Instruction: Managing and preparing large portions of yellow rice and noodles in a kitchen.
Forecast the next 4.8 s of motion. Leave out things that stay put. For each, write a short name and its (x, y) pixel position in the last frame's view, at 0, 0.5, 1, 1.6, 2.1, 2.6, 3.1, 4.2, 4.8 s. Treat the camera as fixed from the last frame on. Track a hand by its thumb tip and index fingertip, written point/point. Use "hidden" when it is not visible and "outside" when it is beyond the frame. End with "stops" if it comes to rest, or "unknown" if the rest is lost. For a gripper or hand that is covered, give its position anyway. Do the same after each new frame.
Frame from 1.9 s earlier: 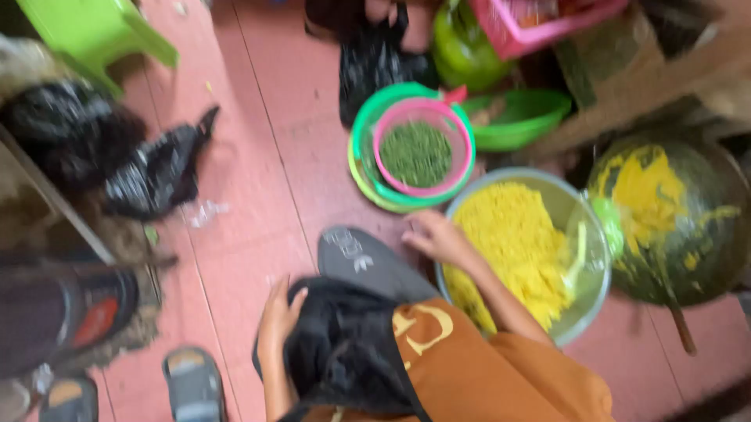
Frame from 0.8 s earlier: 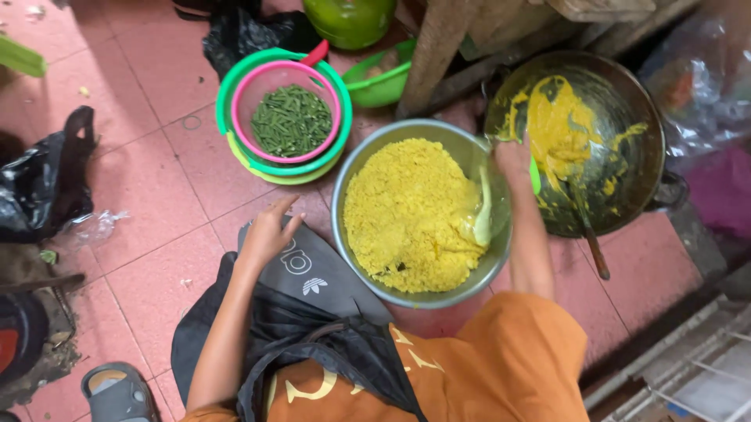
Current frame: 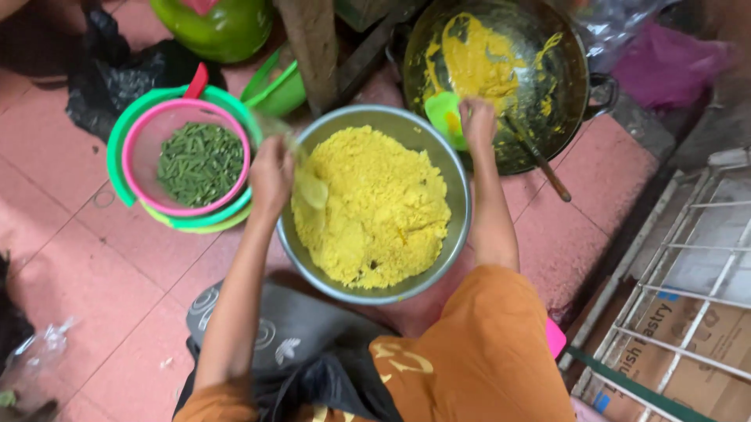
large metal basin of yellow rice: (373, 204) (373, 204) (373, 204) (373, 204) (373, 204) (382, 188) (367, 217) (361, 212) (368, 234)
green square plastic bowl: (446, 120) (452, 104) (515, 75) (452, 64) (381, 167) (373, 336) stops
pale green rice paddle: (307, 185) (304, 162) stops
clear plastic bag: (285, 152) (264, 151) stops
left hand: (289, 153)/(283, 141) (279, 198)/(247, 164) (241, 208)/(216, 182) (195, 228)/(177, 210) (79, 302)/(60, 294) (282, 218)/(279, 214) (260, 201)/(274, 207) (350, 288)/(357, 289) (275, 282)/(285, 274)
right hand: (462, 103)/(461, 103) (467, 123)/(470, 125) (534, 100)/(533, 103) (542, 106)/(541, 113) (437, 145)/(449, 149) (467, 160)/(474, 173) (462, 208)/(458, 217) (375, 112)/(390, 95) (416, 151)/(433, 149)

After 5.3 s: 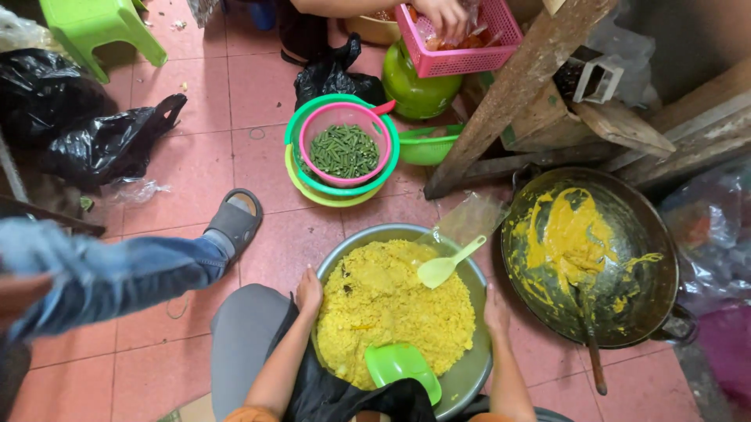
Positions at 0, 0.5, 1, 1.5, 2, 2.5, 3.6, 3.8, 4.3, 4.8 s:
left hand: (309, 266)/(311, 271) (306, 278)/(309, 286) (304, 277)/(308, 284) (304, 279)/(308, 286) (303, 279)/(307, 286) (302, 278)/(306, 285) (295, 286)/(298, 301) (293, 285)/(295, 302) (292, 285)/(296, 304) (292, 284)/(295, 308)

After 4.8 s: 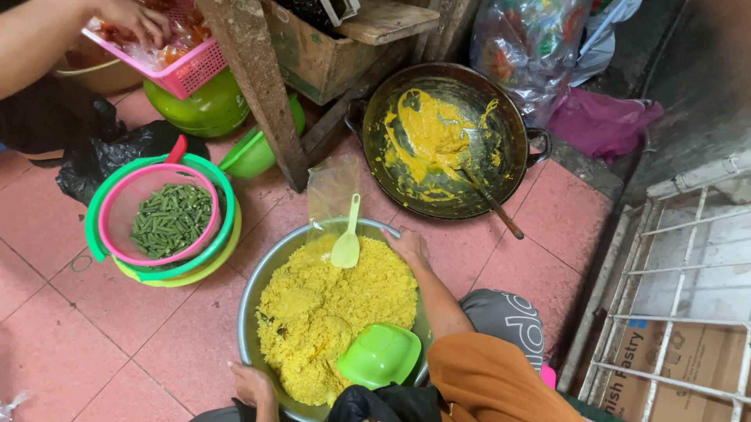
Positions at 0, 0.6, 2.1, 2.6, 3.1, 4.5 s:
left hand: (228, 361)/(252, 375) (227, 361)/(251, 371) (234, 358)/(246, 362) (234, 357)/(243, 361) (235, 355)/(243, 359) (240, 350)/(247, 363)

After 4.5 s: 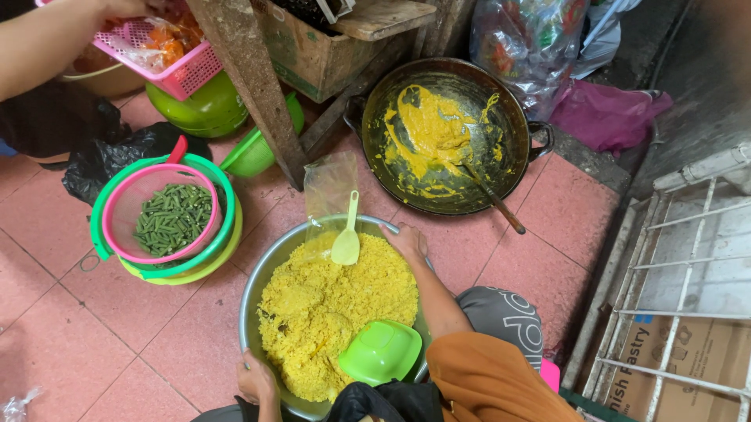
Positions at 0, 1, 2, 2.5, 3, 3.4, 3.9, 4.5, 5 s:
large metal basin of yellow rice: (334, 314) (334, 316) (334, 314) (334, 315) (333, 316) (335, 317) (341, 301) (316, 299) (189, 395)
left hand: (245, 348)/(252, 361) (245, 349)/(252, 362) (245, 348)/(251, 361) (244, 349)/(252, 361) (245, 350)/(251, 362) (252, 366)/(259, 381) (250, 350)/(260, 366) (216, 367)/(243, 388) outside
right hand: (380, 225)/(396, 235) (380, 227)/(395, 231) (380, 226)/(395, 233) (380, 226)/(394, 236) (380, 227)/(396, 234) (380, 227)/(398, 232) (389, 219)/(406, 222) (367, 222)/(388, 231) (228, 121)/(298, 139)

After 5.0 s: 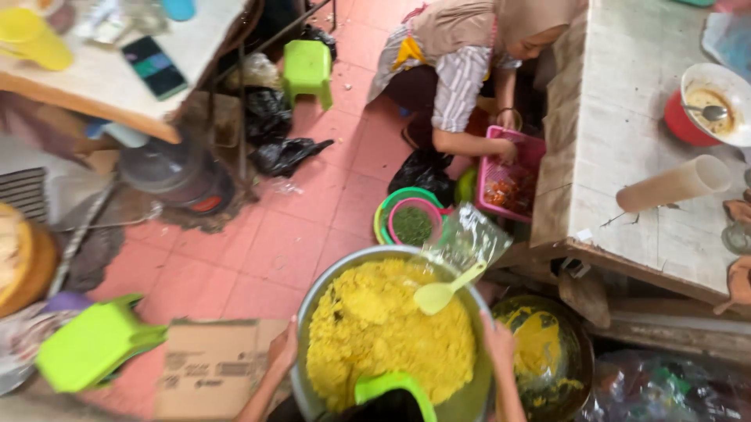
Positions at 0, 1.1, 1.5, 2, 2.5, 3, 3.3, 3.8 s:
large metal basin of yellow rice: (393, 338) (337, 94) (353, 40) outside outside outside outside outside
left hand: (293, 317)/(295, 329) (250, 97)/(247, 117) (274, 45)/(266, 66) outside outside outside outside outside
right hand: (482, 312)/(486, 328) (422, 60)/(425, 76) (431, 4)/(439, 25) outside outside outside outside outside

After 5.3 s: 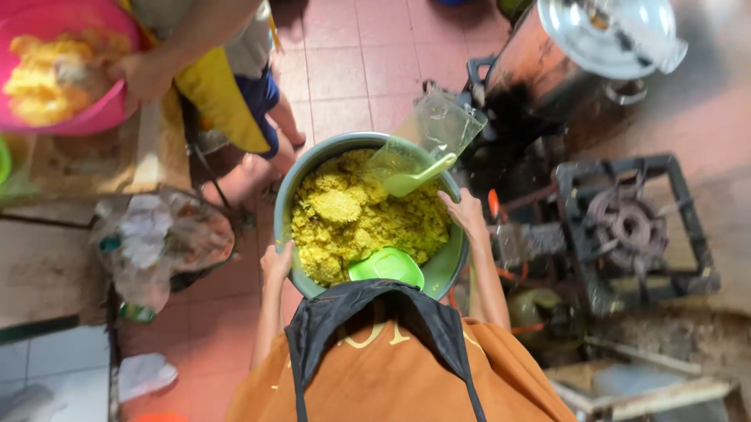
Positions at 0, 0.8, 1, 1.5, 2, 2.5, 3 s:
large metal basin of yellow rice: (371, 219) outside outside outside outside outside outside
left hand: (293, 247)/(283, 253) (312, 24)/(300, 40) outside/(304, 11) outside outside outside outside
right hand: (441, 198)/(458, 202) outside outside outside outside outside outside

